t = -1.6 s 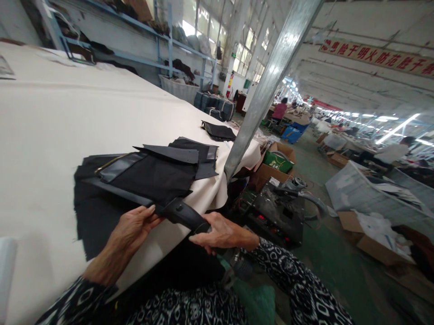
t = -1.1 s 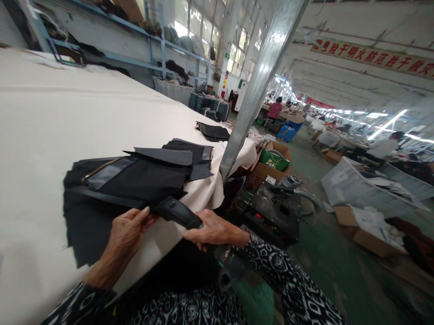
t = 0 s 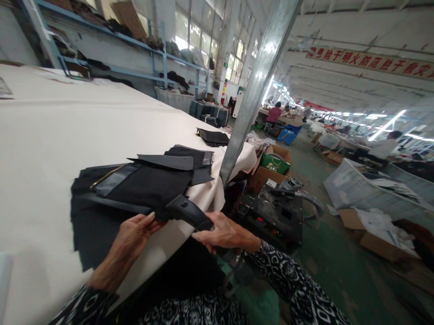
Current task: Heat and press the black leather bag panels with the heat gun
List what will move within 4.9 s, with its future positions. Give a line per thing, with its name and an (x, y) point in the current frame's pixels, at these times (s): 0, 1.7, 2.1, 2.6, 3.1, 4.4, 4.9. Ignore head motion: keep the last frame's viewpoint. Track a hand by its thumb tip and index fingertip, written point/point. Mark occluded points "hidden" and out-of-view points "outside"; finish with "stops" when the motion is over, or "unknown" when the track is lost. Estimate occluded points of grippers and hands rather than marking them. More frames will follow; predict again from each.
black handheld heat gun with hose: (189, 212) (221, 206) (216, 204) (219, 203) (210, 200) (206, 190) (211, 192)
black zippered bag panel: (142, 187) (155, 174) (148, 175) (159, 149) (149, 175) (145, 150) (117, 132)
left hand: (158, 213)/(151, 218) (159, 207)/(159, 206) (158, 185)/(150, 185) (153, 168)/(155, 174) (157, 211)/(164, 204) (144, 156)/(141, 147) unknown
right hand: (192, 238)/(200, 238) (225, 229)/(230, 231) (219, 225)/(225, 228) (222, 224)/(227, 228) (212, 221)/(220, 224) (206, 207)/(211, 209) (212, 209)/(216, 212)

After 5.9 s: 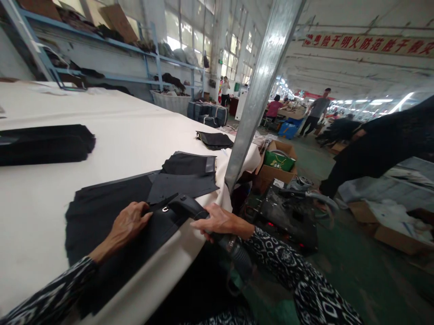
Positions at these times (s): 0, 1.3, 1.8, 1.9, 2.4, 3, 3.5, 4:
black handheld heat gun with hose: (190, 209) (182, 203) (195, 205) (197, 205) (211, 207) (200, 224) (201, 218) (199, 210)
black zippered bag panel: (119, 230) hidden hidden hidden (133, 219) (129, 228) (125, 224) (123, 223)
right hand: (191, 227)/(201, 230) (178, 227)/(189, 224) unknown

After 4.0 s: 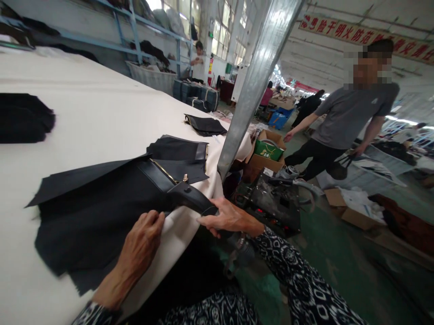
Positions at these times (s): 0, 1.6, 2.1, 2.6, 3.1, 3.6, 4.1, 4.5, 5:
black handheld heat gun with hose: (191, 199) hidden (240, 202) (226, 220) (211, 225) (190, 233) (212, 214) (219, 221) (186, 224)
black zippered bag panel: (98, 217) hidden hidden outside stops
black zippered bag panel: (180, 157) (180, 157) (180, 157) (118, 195) (115, 214) (114, 208) (117, 205) (110, 214) (111, 215)

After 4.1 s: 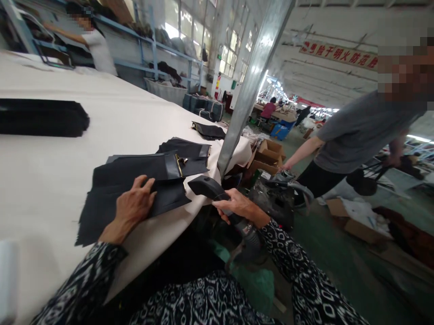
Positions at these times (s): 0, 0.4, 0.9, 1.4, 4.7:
black handheld heat gun with hose: (209, 189) (215, 195) (189, 194) (188, 182) (200, 175)
black zippered bag panel: (132, 190) (131, 195) (128, 194) (127, 197) (140, 193)
left hand: (157, 190)/(153, 182) (156, 201)/(159, 204) (167, 214)/(164, 204) (167, 214)/(164, 204) (159, 163)/(157, 161)
right hand: (213, 205)/(220, 211) (217, 211)/(225, 217) (189, 210)/(201, 214) (186, 197)/(199, 203) (204, 193)/(209, 195)

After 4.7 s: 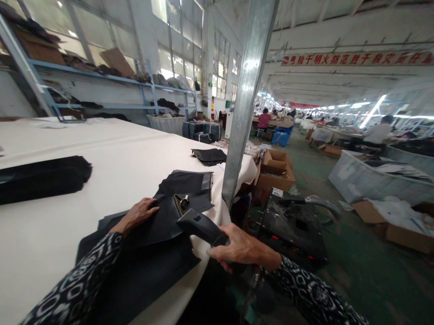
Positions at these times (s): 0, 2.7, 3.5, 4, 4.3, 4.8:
black handheld heat gun with hose: (201, 227) (243, 231) (203, 261) (193, 267) (175, 301) (180, 271)
black zippered bag panel: (139, 248) (102, 190) outside hidden hidden hidden
black zippered bag panel: (189, 187) (189, 187) (117, 260) (118, 266) (117, 266) (111, 275)
left hand: (159, 206)/(158, 203) (161, 207)/(167, 207) outside/(114, 324) outside outside outside
right hand: (209, 255)/(215, 254) (248, 260)/(256, 262) (214, 288)/(225, 288) (205, 297)/(218, 294) outside (188, 306)/(203, 298)

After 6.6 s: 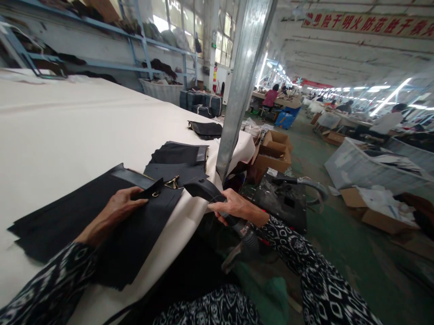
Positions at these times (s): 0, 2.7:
black handheld heat gun with hose: (204, 190) (216, 187)
right hand: (207, 208)/(216, 213) (218, 203)/(222, 206)

